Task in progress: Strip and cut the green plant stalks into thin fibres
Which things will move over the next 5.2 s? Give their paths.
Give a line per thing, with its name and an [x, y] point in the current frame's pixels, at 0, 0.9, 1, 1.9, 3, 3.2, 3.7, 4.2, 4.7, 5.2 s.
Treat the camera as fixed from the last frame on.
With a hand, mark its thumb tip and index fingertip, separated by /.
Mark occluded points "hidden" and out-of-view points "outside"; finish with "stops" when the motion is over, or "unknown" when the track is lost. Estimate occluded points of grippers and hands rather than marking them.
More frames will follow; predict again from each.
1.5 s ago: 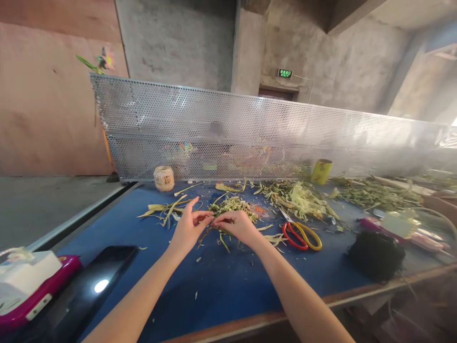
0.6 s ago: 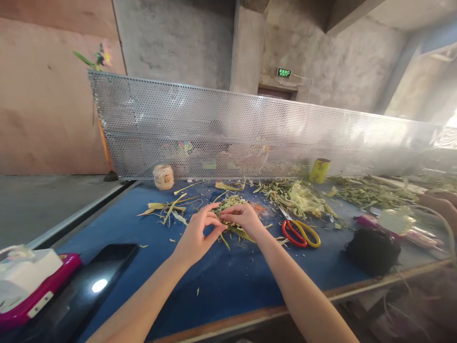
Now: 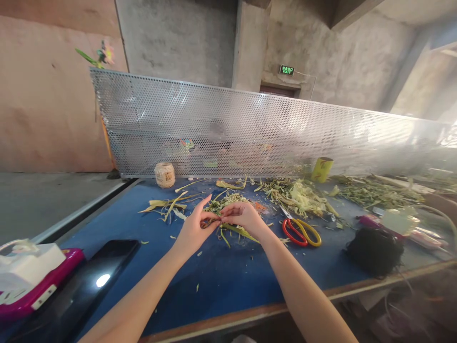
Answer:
green plant stalk with thin leaves: [237, 230] [222, 224] [222, 225] [232, 240] [222, 222] [224, 221] [224, 223] [233, 227] [238, 225] [238, 224]
left hand: [218, 221]/[212, 196] [216, 218]/[205, 197] [216, 218]/[204, 196] [217, 219]/[211, 199] [216, 216]/[206, 195] [211, 212]/[203, 196] [217, 214]/[206, 191] [214, 222]/[214, 196] [212, 222]/[191, 198] [213, 222]/[199, 201]
right hand: [222, 221]/[223, 214] [220, 219]/[211, 219] [220, 219]/[212, 220] [221, 220]/[212, 219] [224, 219]/[216, 213] [227, 218]/[218, 213] [225, 219]/[216, 214] [226, 215]/[222, 212] [226, 206]/[231, 206] [229, 208]/[234, 209]

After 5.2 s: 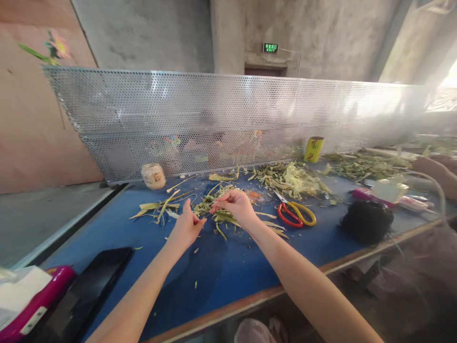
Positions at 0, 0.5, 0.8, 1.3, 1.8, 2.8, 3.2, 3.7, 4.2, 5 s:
scissors with red and yellow handles: [292, 212] [292, 212] [292, 212] [292, 212] [292, 212] [292, 212] [287, 211] [290, 202] [289, 207] [255, 242]
green plant stalk with thin leaves: [228, 218] [234, 220] [233, 224] [229, 227] [227, 224] [242, 230] [239, 231] [241, 231] [243, 229] [233, 229]
left hand: [206, 219]/[190, 199] [206, 222]/[197, 201] [203, 215]/[200, 196] [192, 202]/[189, 191] [212, 219]/[196, 194] [212, 223]/[204, 193] stops
right hand: [217, 203]/[223, 203] [217, 200]/[224, 200] [211, 212]/[213, 209] [207, 220]/[207, 209] [207, 215]/[208, 207] [293, 217]/[293, 215] [292, 215]/[293, 214] [302, 206]/[300, 202] [285, 220]/[292, 217] [260, 251]/[270, 236]

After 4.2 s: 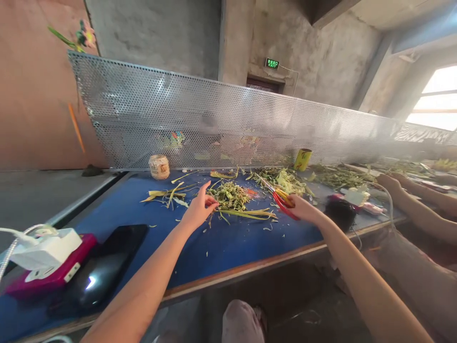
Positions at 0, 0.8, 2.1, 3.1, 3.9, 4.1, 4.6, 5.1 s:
scissors with red and yellow handles: [282, 199] [255, 223] [247, 221] [245, 220] [244, 221] [244, 221] [242, 222] [238, 223]
green plant stalk with thin leaves: [246, 213] [239, 212] [236, 201] [236, 200] [237, 201] [240, 201] [239, 203] [236, 203]
left hand: [217, 204]/[211, 181] [220, 204]/[215, 181] [219, 208]/[220, 189] [222, 208]/[221, 197] [223, 207]/[219, 200] [222, 207]/[218, 199] [220, 206]/[215, 198] [219, 205]/[212, 197]
right hand: [278, 210]/[284, 208] [259, 230]/[267, 220] [245, 225]/[254, 215] [242, 227]/[254, 217] [239, 230]/[253, 222] [235, 231]/[252, 220] [229, 232]/[252, 222] [226, 231]/[252, 222]

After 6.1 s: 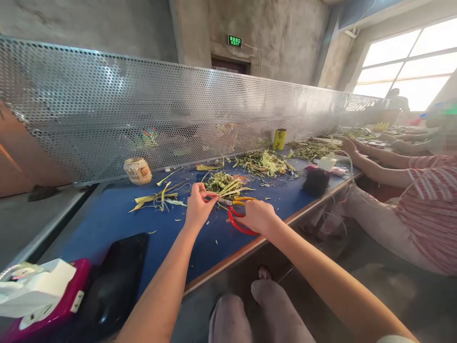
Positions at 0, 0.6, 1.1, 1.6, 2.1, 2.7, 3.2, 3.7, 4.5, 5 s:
left hand: [218, 196]/[204, 192] [216, 192]/[201, 188] [216, 190]/[200, 179] [210, 192]/[200, 179] [211, 198]/[204, 178] [213, 191]/[198, 174] [211, 190]/[199, 175] [213, 191]/[206, 181] [213, 191]/[207, 188] [212, 191]/[207, 191]
right hand: [227, 218]/[248, 213] [226, 212]/[246, 209] [230, 212]/[245, 215] [232, 217]/[241, 214] [235, 216]/[250, 211] [239, 222]/[257, 211] [237, 221]/[254, 210] [230, 217]/[247, 207] [228, 215]/[244, 211] [230, 215]/[244, 215]

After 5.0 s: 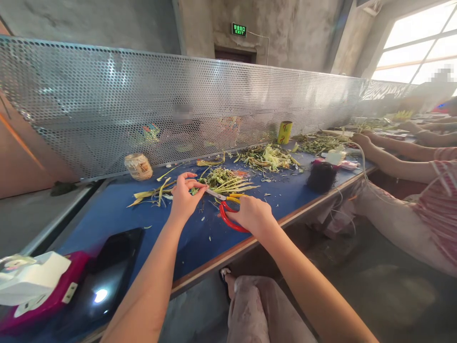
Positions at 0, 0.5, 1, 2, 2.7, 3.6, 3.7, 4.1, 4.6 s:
scissors with red and yellow handles: [228, 205] [229, 204] [228, 205] [273, 200] [278, 188] [276, 190] [276, 190] [275, 193] [277, 198]
left hand: [206, 186]/[201, 187] [206, 187]/[200, 185] [207, 187]/[200, 185] [207, 199]/[217, 188] [210, 194]/[221, 180] [233, 162]/[229, 143] [226, 173]/[221, 152] [213, 192]/[212, 172] [205, 176]/[194, 162]
right hand: [223, 211]/[239, 212] [222, 215]/[241, 210] [220, 214]/[238, 216] [268, 202]/[282, 206] [274, 195]/[285, 190] [272, 194]/[282, 192] [273, 194]/[283, 191] [272, 194]/[283, 192] [278, 186]/[284, 182]

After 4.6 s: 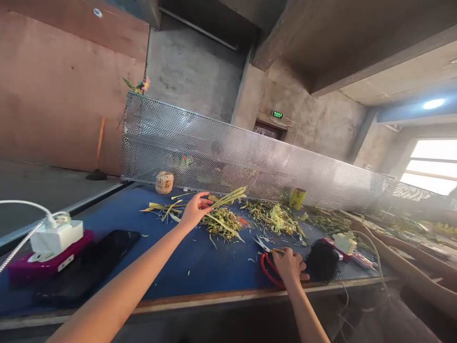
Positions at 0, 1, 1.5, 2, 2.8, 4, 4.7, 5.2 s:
green plant stalk with long splayed leaves: [226, 198] [218, 197] [212, 198] [210, 206] [208, 226] [203, 228] [208, 229] [199, 228]
left hand: [213, 209]/[210, 195] [202, 206]/[193, 198] [206, 210]/[200, 208] [205, 220]/[207, 216] [209, 222]/[202, 211] [206, 221]/[192, 210] [211, 223]/[199, 213] [200, 211]/[188, 208]
right hand: [276, 249]/[284, 247] [212, 205]/[209, 206] [210, 210]/[203, 208] [209, 211]/[202, 209] [212, 211]/[208, 206] [200, 226]/[199, 209] [206, 215]/[205, 218] [201, 228]/[193, 226]

